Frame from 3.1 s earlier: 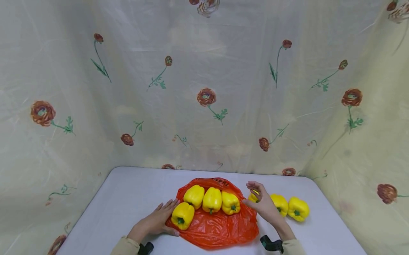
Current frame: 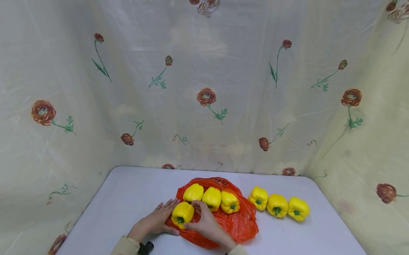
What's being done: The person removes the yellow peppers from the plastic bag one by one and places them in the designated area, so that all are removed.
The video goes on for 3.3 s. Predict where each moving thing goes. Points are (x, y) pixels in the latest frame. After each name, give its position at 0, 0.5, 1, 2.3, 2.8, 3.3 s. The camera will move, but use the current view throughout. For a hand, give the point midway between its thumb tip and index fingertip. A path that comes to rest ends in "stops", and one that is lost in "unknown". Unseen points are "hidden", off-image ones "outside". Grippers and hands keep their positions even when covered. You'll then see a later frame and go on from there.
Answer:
yellow bell pepper: (183, 215) (183, 215) (183, 215) (185, 214) (190, 210) (202, 201)
right hand: (193, 207) (192, 209) (192, 209) (194, 206) (199, 202) (211, 193)

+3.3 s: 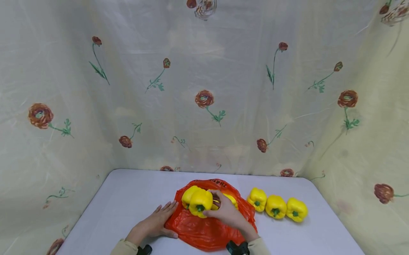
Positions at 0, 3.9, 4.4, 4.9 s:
yellow bell pepper: (201, 203) hidden hidden (318, 220)

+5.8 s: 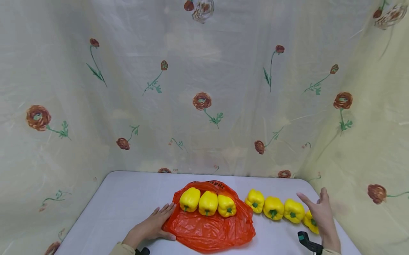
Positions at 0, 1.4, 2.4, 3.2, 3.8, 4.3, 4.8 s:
right hand: (310, 186) (239, 183) (229, 190) (229, 196) (227, 202) stops

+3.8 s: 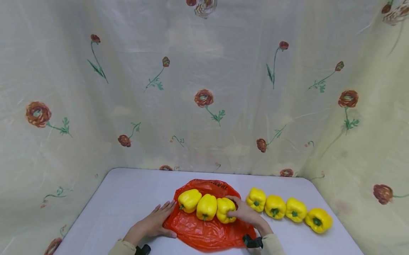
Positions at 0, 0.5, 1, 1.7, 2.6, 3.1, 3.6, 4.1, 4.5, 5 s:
yellow bell pepper: (226, 210) (225, 210) (226, 209) (229, 206) (227, 206) (227, 207) (230, 207) (240, 208) (252, 210) (263, 215)
right hand: (228, 201) (228, 201) (228, 199) (231, 196) (229, 196) (228, 197) (232, 196) (241, 197) (252, 199) (263, 204)

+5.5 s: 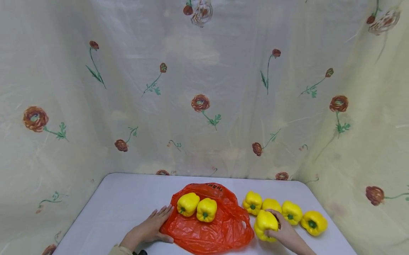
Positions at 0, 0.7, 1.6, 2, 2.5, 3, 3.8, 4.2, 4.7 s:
yellow bell pepper: (266, 227) (265, 236) stops
right hand: (265, 214) (264, 223) (264, 225) (263, 222) (265, 214) (269, 208) (254, 197) (240, 193) (231, 189)

